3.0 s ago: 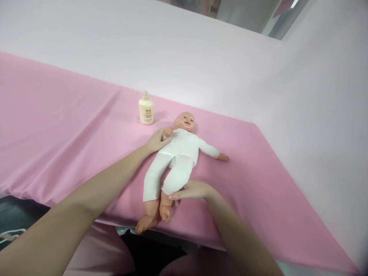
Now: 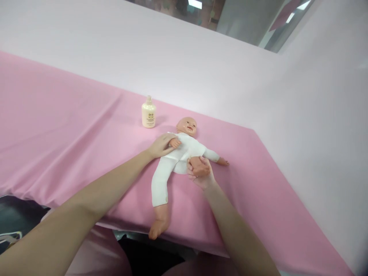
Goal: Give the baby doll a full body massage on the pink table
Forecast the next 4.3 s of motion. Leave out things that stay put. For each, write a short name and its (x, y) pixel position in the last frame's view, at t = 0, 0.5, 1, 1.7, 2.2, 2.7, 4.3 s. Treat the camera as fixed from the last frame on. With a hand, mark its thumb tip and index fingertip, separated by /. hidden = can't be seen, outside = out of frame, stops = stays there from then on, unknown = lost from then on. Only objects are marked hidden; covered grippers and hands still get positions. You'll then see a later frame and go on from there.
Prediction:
left hand: (176, 147)/(178, 139) (158, 126)/(154, 121) unknown

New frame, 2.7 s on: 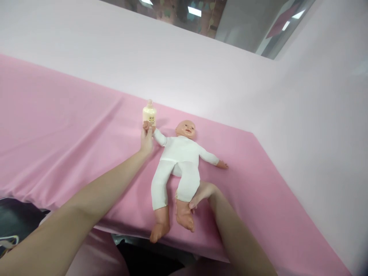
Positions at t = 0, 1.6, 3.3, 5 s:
left hand: (150, 126)/(152, 126) (156, 126)/(155, 128) (153, 125)/(154, 126) (158, 128)/(158, 130)

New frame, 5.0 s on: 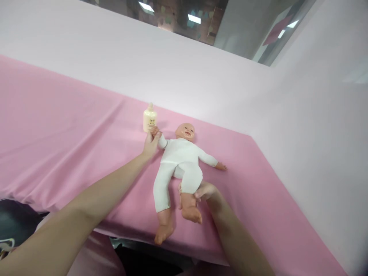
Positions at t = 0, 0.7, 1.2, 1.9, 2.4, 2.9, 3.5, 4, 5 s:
left hand: (159, 131)/(158, 132) (171, 145)/(170, 144) (146, 128)/(146, 130) (162, 133)/(160, 137) (172, 148)/(171, 146) (171, 142)/(167, 143) (171, 142)/(166, 143) (171, 143)/(167, 145) (171, 146)/(168, 146)
right hand: (191, 196)/(181, 194) (199, 164)/(188, 170) unknown

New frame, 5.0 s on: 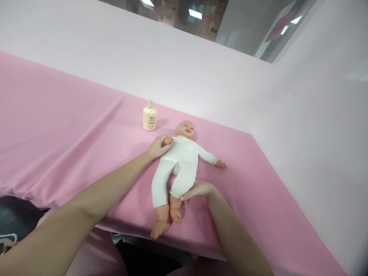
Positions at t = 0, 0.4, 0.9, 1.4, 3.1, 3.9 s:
left hand: (171, 143)/(168, 144) (171, 142)/(167, 143) (152, 125)/(152, 125) (144, 134)/(137, 125) (157, 214)/(154, 204) (181, 174)/(177, 173)
right hand: (178, 200)/(176, 197) (179, 200)/(176, 198) (179, 201)/(172, 196) (180, 203)/(179, 200) (216, 153)/(215, 151) (191, 163)/(188, 154)

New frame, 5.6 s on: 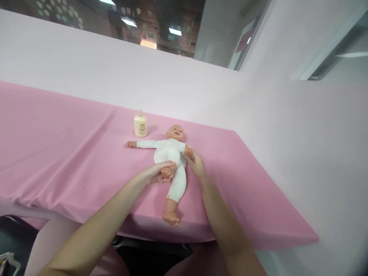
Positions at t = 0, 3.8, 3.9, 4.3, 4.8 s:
left hand: (177, 161)/(171, 172) (151, 171)/(150, 184) (151, 167)/(150, 181) (165, 157)/(164, 169) (161, 172)/(153, 190)

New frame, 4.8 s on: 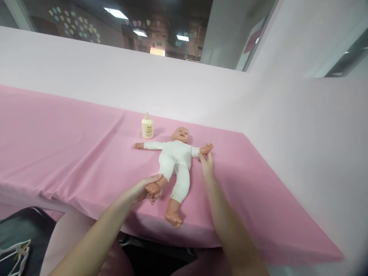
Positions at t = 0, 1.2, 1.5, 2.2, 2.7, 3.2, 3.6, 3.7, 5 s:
left hand: (165, 172)/(157, 190) (167, 177)/(168, 187) (164, 180)/(164, 180) (176, 168)/(175, 154) (196, 156)/(196, 147) (210, 151)/(205, 154) unknown
right hand: (198, 151)/(202, 145) (192, 154)/(195, 146) (199, 151)/(209, 148) (204, 148)/(209, 146) (207, 146)/(205, 145) (203, 146)/(197, 149) (195, 150)/(198, 147) stops

